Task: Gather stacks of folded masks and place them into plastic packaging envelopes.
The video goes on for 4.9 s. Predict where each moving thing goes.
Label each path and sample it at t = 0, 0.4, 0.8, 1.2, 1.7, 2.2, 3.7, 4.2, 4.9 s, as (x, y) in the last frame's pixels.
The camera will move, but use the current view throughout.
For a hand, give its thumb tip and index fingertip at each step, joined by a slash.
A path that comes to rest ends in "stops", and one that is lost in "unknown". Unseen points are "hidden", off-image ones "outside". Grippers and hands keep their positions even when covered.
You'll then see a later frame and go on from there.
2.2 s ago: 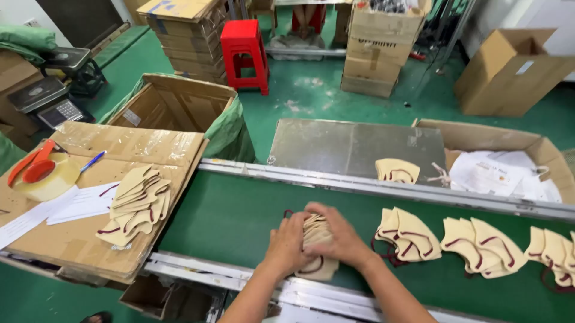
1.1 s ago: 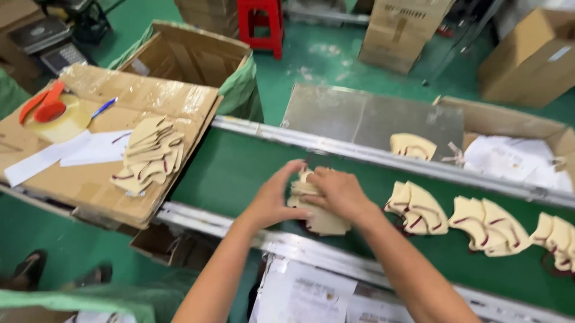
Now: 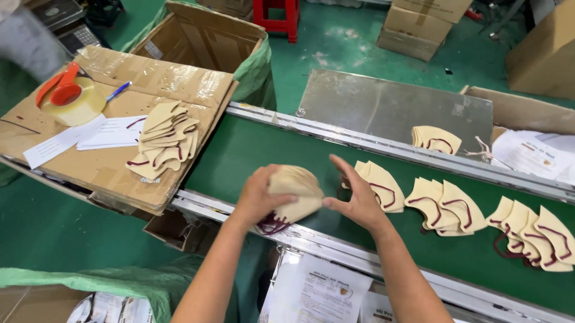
stack of beige folded masks: (293, 194) (305, 197) (375, 229) (409, 278) (392, 279) outside outside hidden hidden
white printed plastic envelope: (316, 294) (316, 294) (316, 294) (327, 288) outside outside outside outside outside
left hand: (295, 199)/(284, 167) (299, 214)/(301, 170) (299, 242)/(294, 242) (317, 267)/(313, 264) (351, 313)/(357, 308) outside outside outside (390, 294)/(386, 293)
right hand: (317, 200)/(324, 165) (294, 217)/(302, 178) (378, 235)/(379, 201) (421, 282)/(425, 254) (388, 303)/(388, 270) outside outside outside outside

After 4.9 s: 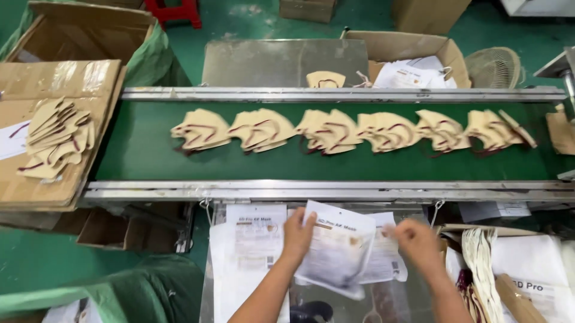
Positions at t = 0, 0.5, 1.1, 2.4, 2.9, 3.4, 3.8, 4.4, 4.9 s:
stack of beige folded masks: (201, 130) (201, 130) (141, 107) (252, 102) (249, 107) (252, 130) (242, 127) (303, 175) (303, 210)
white printed plastic envelope: (336, 247) (355, 244) stops
left hand: (315, 213)/(314, 215) (206, 166)/(203, 160) (184, 133)/(163, 133) (288, 154)/(274, 112) (269, 138)/(249, 106) (247, 157)/(229, 114) (275, 160)/(266, 122) (223, 240)/(218, 244) (238, 269)/(203, 260)
right hand: (389, 229)/(397, 238) (326, 125)/(332, 121) (226, 139)/(222, 115) (270, 153)/(279, 106) (279, 129)/(281, 123) (262, 132)/(268, 126) (267, 162)/(272, 124) (326, 187)/(325, 167) (325, 206)/(326, 184)

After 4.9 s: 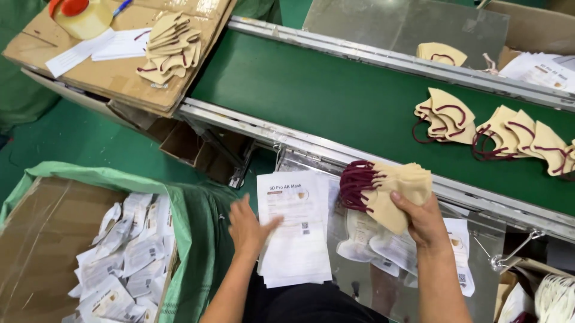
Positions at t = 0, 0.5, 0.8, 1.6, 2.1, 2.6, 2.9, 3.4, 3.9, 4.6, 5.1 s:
stack of beige folded masks: (392, 191) (394, 203) (361, 194) (383, 194) (375, 188) (365, 208) hidden hidden hidden hidden hidden
stack of beige folded masks: (447, 117) (447, 117) (447, 117) (447, 117) (447, 117) (447, 117) (447, 117) (447, 117) (447, 117) (447, 117) (321, 62)
white printed plastic envelope: (293, 226) (328, 213) (335, 230) (340, 238) (346, 214) (345, 223) (354, 214) (330, 235) (322, 218) (385, 230) (385, 230)
left hand: (282, 224)/(253, 206) (316, 214)/(321, 209) (330, 220)/(330, 216) (361, 238)/(367, 232) (364, 219)/(369, 212) (357, 221)/(343, 199) (360, 223)/(354, 207) (334, 216)/(334, 213) (316, 187)/(313, 185) (340, 151)/(343, 145) (320, 91)/(303, 83)
right hand: (396, 194)/(401, 171) (394, 201)/(398, 182) (353, 214)/(353, 186) (375, 200)/(366, 177) (385, 224)/(368, 184) (374, 232)/(367, 218) (365, 228)/(362, 218) (337, 224)/(341, 219) (392, 279)/(407, 259) (485, 121)/(488, 117) (345, 123)/(370, 93)

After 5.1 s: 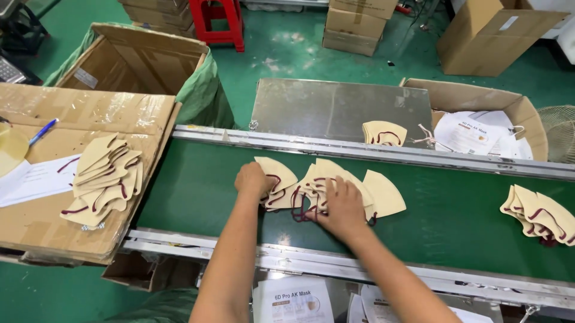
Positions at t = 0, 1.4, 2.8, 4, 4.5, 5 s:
stack of beige folded masks: (277, 184) (315, 236) (306, 263) (269, 263) (271, 264) (284, 253)
left hand: (279, 184)/(259, 177) (279, 212)/(279, 198) (294, 219)/(287, 199) (282, 221)/(277, 205) (276, 223)/(270, 203) (274, 209)/(274, 201)
right hand: (313, 214)/(330, 179) (352, 198)/(345, 195) (325, 199)/(325, 191) (282, 223)/(293, 206) (355, 191)/(349, 182) (309, 201)/(314, 196)

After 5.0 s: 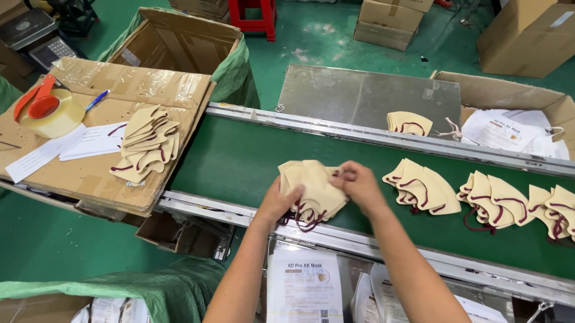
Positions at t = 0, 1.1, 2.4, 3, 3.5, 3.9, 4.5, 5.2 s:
stack of beige folded masks: (312, 191) (328, 180) (326, 283) (378, 256) (352, 265) (393, 292) (347, 269) (361, 284)
white printed plastic envelope: (304, 287) (304, 287) (304, 287) (310, 297) outside outside (317, 311) outside
left hand: (298, 183)/(298, 177) (323, 202)/(316, 158) (326, 303)/(311, 250) (301, 263)/(299, 262) (335, 311)/(329, 306) (334, 315)/(332, 304) (349, 320)/(355, 315) (358, 315)/(323, 276)
right hand: (331, 180)/(336, 176) (323, 204)/(327, 158) (333, 277)/(328, 255) (385, 257)/(388, 229) (348, 290)/(345, 251) (388, 300)/(393, 272) (344, 282)/(342, 256) (372, 322)/(361, 291)

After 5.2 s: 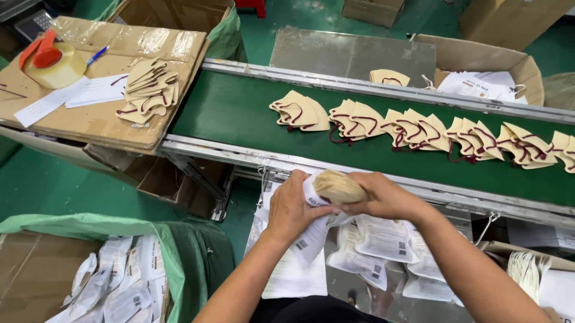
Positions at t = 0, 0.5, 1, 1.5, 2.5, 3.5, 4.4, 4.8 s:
stack of beige folded masks: (338, 188) (342, 205) (338, 209) hidden hidden hidden hidden hidden
stack of beige folded masks: (300, 111) (300, 111) (300, 111) (300, 111) (300, 111) (284, 84) (340, 88) (316, 88)
white printed plastic envelope: (310, 220) (330, 232) (324, 235) (329, 241) (387, 219) (396, 171) stops
left hand: (335, 209)/(307, 181) (329, 232)/(318, 213) (332, 228)/(323, 203) (331, 222)/(328, 215) (359, 195)/(361, 196) (280, 97)/(277, 114) (340, 143)/(341, 95) (315, 147)/(312, 97)
right hand: (346, 214)/(338, 194) (351, 226)/(344, 209) (353, 227)/(348, 217) (342, 239)/(332, 228) (408, 143)/(432, 128) (303, 104)/(313, 93) (342, 136)/(351, 95) (314, 128)/(325, 91)

